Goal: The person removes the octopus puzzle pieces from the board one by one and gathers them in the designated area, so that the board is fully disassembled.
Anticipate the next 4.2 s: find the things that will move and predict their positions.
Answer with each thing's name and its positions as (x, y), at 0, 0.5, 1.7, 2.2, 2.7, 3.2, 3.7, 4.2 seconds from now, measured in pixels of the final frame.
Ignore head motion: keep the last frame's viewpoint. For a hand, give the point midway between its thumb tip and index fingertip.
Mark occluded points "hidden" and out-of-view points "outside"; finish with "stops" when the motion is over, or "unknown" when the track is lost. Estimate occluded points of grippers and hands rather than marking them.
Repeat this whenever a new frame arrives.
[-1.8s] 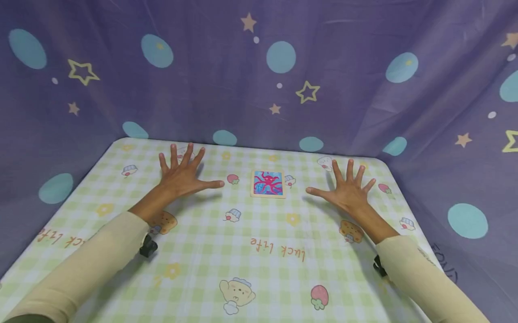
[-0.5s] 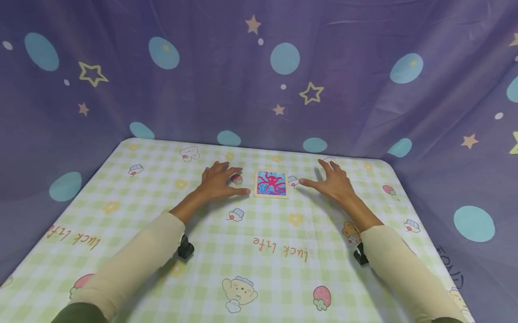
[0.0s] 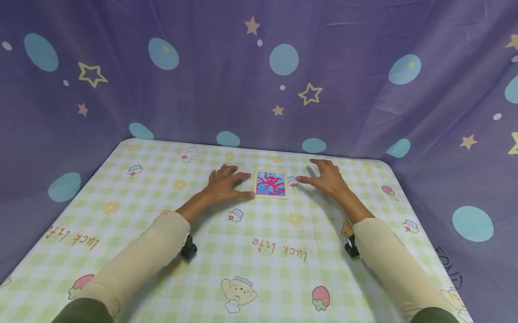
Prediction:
right hand: (298, 168) (288, 170) (268, 173) (263, 176) (262, 176) stops

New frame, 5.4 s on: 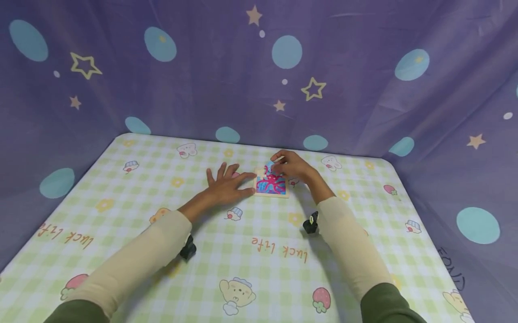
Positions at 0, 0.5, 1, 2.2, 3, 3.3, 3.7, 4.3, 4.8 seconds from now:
blue octopus puzzle corner piece: (270, 168) (285, 169) (299, 170) (300, 168) hidden hidden hidden hidden hidden
right hand: (266, 165) (282, 165) (294, 168) (294, 166) (287, 165) (278, 169) (269, 170) (264, 171) (264, 172)

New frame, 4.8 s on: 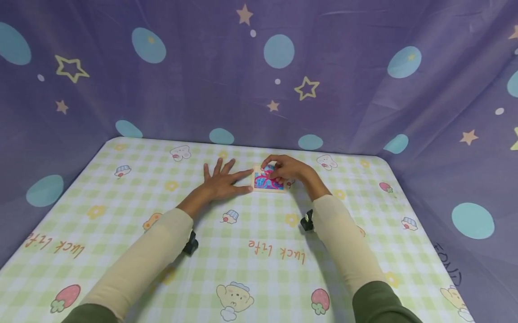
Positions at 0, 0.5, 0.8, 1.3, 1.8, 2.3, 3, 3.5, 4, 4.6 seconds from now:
blue and pink octopus head puzzle piece: (269, 169) (270, 167) (270, 167) (271, 166) (277, 166) (286, 164) (304, 164) (308, 167) stops
right hand: (259, 173) (260, 172) (260, 171) (264, 168) (272, 166) (284, 165) (300, 163) (305, 167) stops

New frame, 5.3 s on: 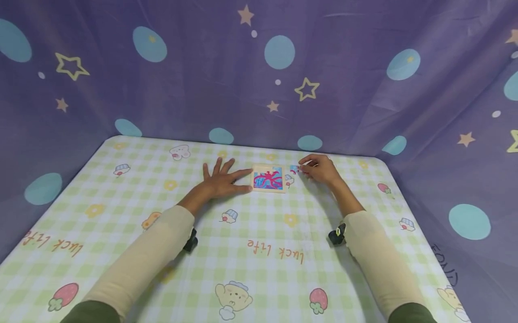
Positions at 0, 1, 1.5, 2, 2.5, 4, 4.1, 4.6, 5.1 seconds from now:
blue octopus puzzle corner piece: (278, 170) (278, 170) (278, 170) (279, 171) (282, 167) (317, 162) (319, 161) (323, 169) (320, 170)
right hand: (294, 165) (270, 174) (269, 176) (269, 175) (271, 169) (307, 161) (310, 161) (320, 167) (317, 168)

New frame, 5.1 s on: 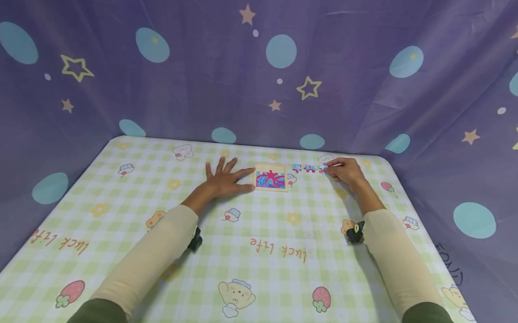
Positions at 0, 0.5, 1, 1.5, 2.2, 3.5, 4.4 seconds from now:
right hand: (320, 167) (319, 167) (317, 164) (298, 163) (278, 165) (261, 177) (261, 174)

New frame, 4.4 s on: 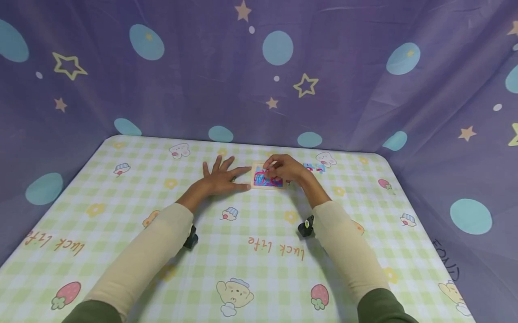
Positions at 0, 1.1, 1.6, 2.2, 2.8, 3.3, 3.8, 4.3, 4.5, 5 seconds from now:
blue and pink tentacle puzzle piece: (261, 173) (269, 170) (280, 172) (294, 175) (295, 177) (295, 176) hidden hidden hidden hidden
right hand: (258, 172) (266, 168) (278, 168) (291, 171) (293, 174) (292, 172) (283, 170) (270, 173) (268, 175) (265, 177)

